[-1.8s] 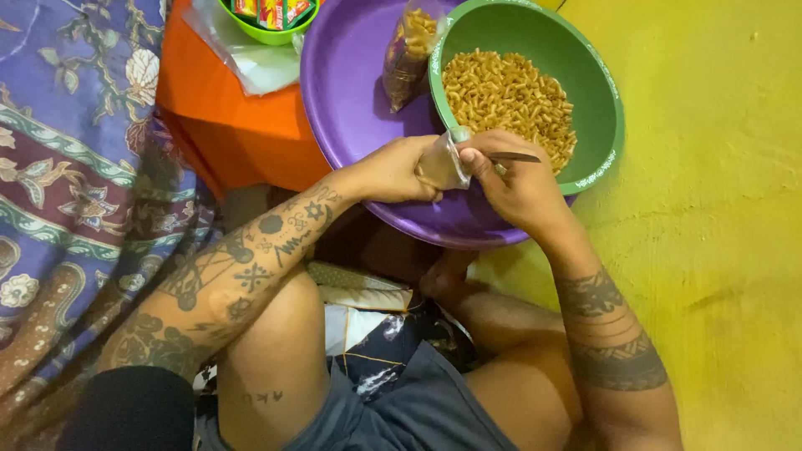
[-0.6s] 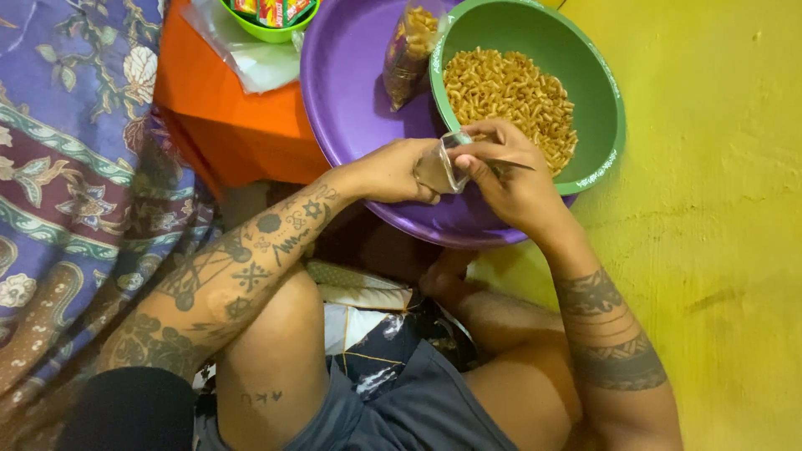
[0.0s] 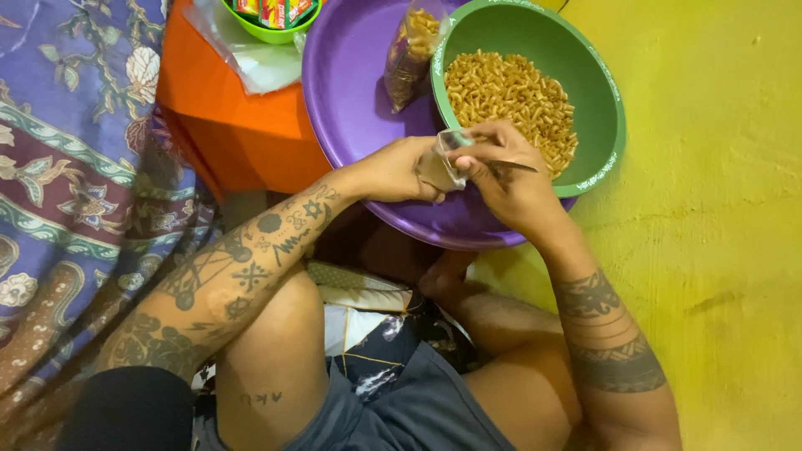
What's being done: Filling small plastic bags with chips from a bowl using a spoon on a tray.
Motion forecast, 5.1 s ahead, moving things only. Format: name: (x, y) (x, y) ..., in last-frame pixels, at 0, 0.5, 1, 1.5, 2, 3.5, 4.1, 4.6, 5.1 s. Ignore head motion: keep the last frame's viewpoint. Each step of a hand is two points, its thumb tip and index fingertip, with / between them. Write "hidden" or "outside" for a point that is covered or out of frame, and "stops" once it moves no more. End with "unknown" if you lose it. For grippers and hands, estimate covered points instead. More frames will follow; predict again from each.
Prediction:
small clear plastic bag: (444, 163) (439, 161) (438, 167) (436, 164) (439, 168) (443, 172) (436, 181) (440, 163) (433, 167)
metal spoon: (486, 160) (479, 161) (477, 166) (479, 164) (476, 164) (480, 166) (468, 174) (492, 150) (488, 153)
left hand: (440, 203)/(447, 169) (444, 202)/(452, 168) (440, 204)/(448, 168) (443, 194)/(449, 162) (434, 199)/(441, 168) (438, 202)/(441, 171) (432, 224)/(437, 198) (437, 205)/(444, 171) (423, 220)/(433, 173)
right hand: (455, 162)/(450, 158) (455, 163)/(445, 161) (451, 166)/(442, 163) (450, 162)/(440, 160) (453, 164)/(445, 162) (455, 164)/(444, 162) (446, 177)/(440, 173) (471, 148)/(463, 147) (468, 155)/(459, 155)

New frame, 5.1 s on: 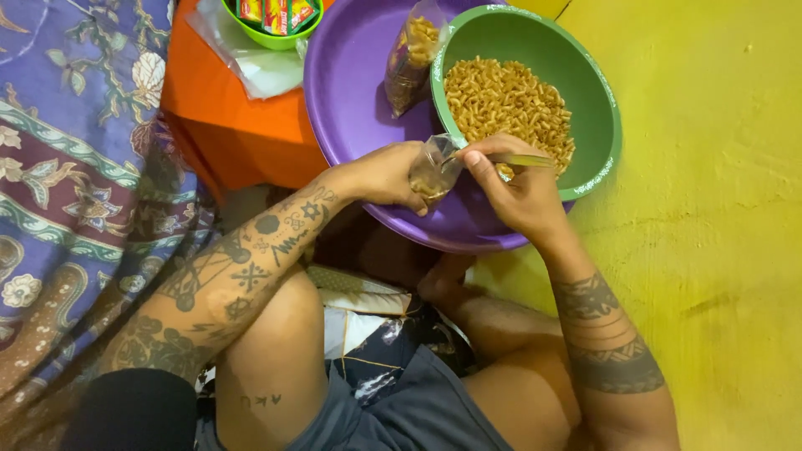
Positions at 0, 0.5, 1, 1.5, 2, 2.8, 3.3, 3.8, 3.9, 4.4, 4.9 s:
metal spoon: (489, 157) (476, 163) (470, 172) (473, 166) (473, 166) (466, 170) stops
left hand: (424, 223)/(433, 176) (420, 202)/(437, 163) (419, 205)/(429, 164) (426, 204)/(440, 163) (424, 204)/(442, 165) stops
right hand: (468, 158)/(460, 158) (456, 168)/(448, 165) (452, 174)/(443, 171) (452, 167)/(444, 161) (453, 165)/(446, 159) (448, 174)/(439, 168) stops

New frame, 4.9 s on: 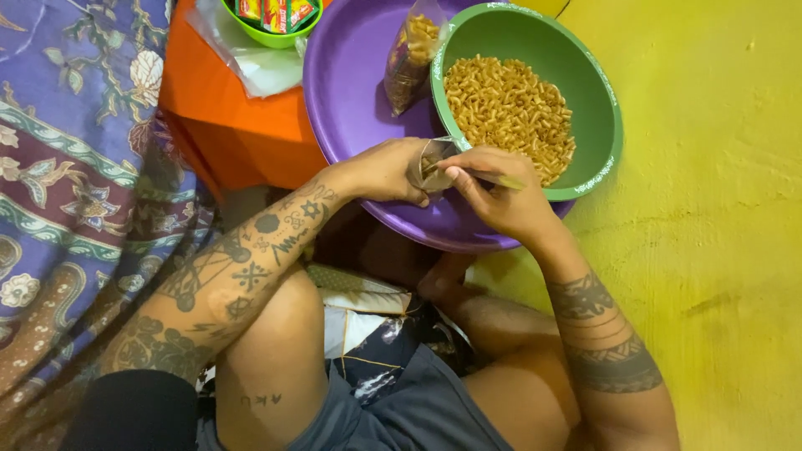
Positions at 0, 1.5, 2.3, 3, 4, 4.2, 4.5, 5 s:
small clear plastic bag: (432, 167) (434, 169) (430, 172) (432, 177) (418, 121) (398, 98) (399, 101) (423, 130)
metal spoon: (467, 172) (471, 170) (469, 172) (471, 174) (562, 144) (546, 147) (542, 141) (585, 123)
left hand: (424, 208)/(438, 164) (429, 208)/(428, 171) (419, 215)/(429, 173) (413, 217)/(430, 170) (415, 158)/(419, 120) (407, 137)/(406, 94) (406, 144)/(405, 96) (423, 176)/(430, 131)
right hand: (452, 171)/(442, 167) (450, 167)/(439, 160) (448, 168)/(435, 164) (454, 168)/(436, 162) (556, 143)/(556, 154) (534, 146)/(533, 149) (530, 136)/(526, 144) (586, 116)/(564, 128)

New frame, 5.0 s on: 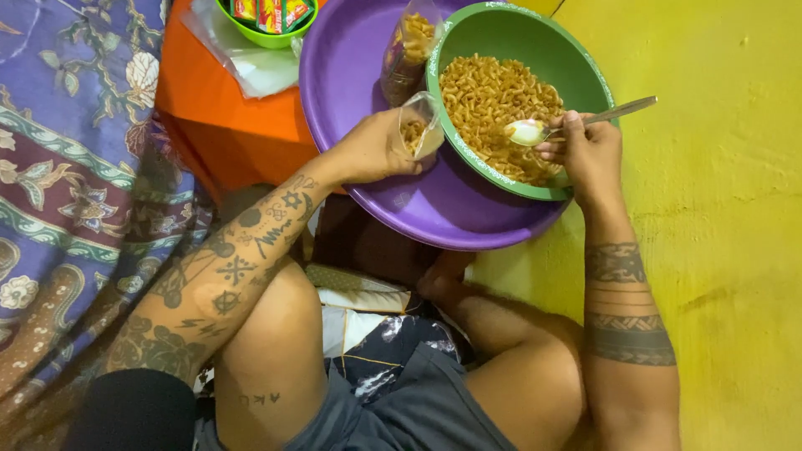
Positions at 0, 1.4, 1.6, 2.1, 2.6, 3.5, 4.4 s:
small clear plastic bag: (417, 129) (426, 176) (431, 178) (427, 176) (424, 180) (426, 178) (425, 147)
metal spoon: (579, 120) (452, 184) (462, 176) (453, 182) (450, 188) (457, 179) (511, 134)
left hand: (419, 175)/(424, 130) (427, 219)/(437, 178) (428, 216)/(437, 178) (440, 216)/(446, 180) (428, 215)/(433, 182) (428, 197)/(428, 168) (442, 181)/(446, 148)
right hand: (580, 113)/(558, 126) (438, 185)/(433, 182) (444, 174)/(436, 165) (442, 179)/(432, 172) (435, 184)/(425, 178) (439, 177)/(429, 168) (495, 128)/(477, 115)

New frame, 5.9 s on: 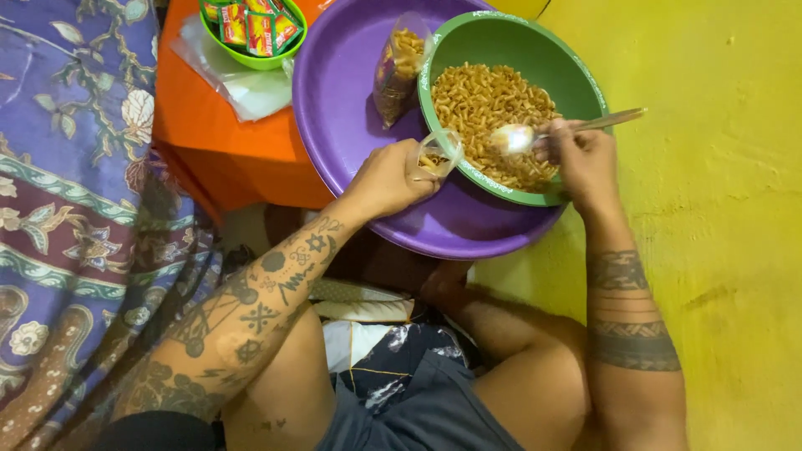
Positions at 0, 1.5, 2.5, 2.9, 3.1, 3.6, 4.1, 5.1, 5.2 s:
small clear plastic bag: (435, 158) (440, 168) (430, 177) stops
metal spoon: (566, 129) (548, 126) (455, 186) (457, 187) (454, 186) (460, 181) (459, 184) stops
left hand: (436, 187)/(422, 168) (440, 199)/(426, 177) (439, 204)/(424, 183) (436, 209)/(425, 183) (436, 210)/(424, 182) (435, 210)/(426, 183) (433, 211)/(423, 184) stops
right hand: (559, 123)/(543, 133) (536, 116)/(518, 130) (443, 183)/(430, 177) (446, 189)/(434, 184) (443, 187)/(434, 184) (441, 180)/(429, 173) (441, 184)/(431, 179) stops

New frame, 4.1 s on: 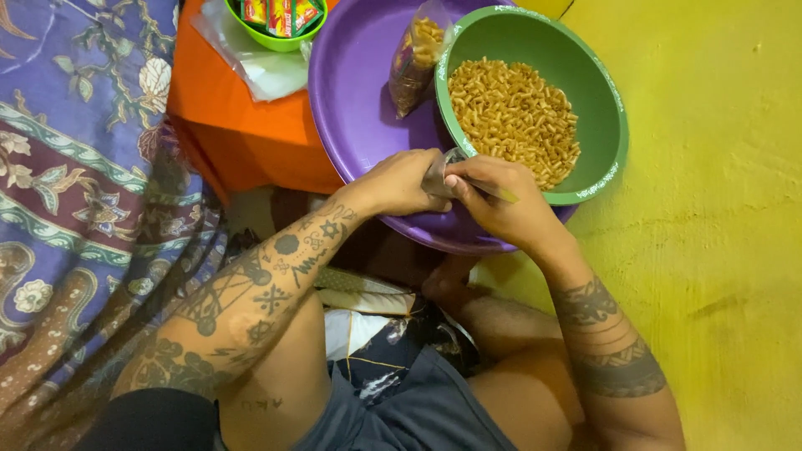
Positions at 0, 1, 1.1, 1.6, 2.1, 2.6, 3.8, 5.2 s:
metal spoon: (472, 182) (473, 183) (471, 187) (483, 179) (568, 137) (574, 136) (540, 133) (487, 172)
left hand: (443, 208)/(434, 180) (442, 212)/(438, 173) (441, 213)/(438, 175) (435, 215)/(436, 175) (439, 210)/(437, 170) (440, 210)/(438, 168) (461, 191)/(446, 164) (437, 195)/(440, 176)
right hand: (454, 181)/(444, 174) (455, 184)/(444, 176) (454, 186)/(442, 179) (463, 171)/(447, 163) (554, 130)/(549, 137) (561, 131)/(548, 144) (527, 128)/(512, 137) (466, 167)/(456, 162)

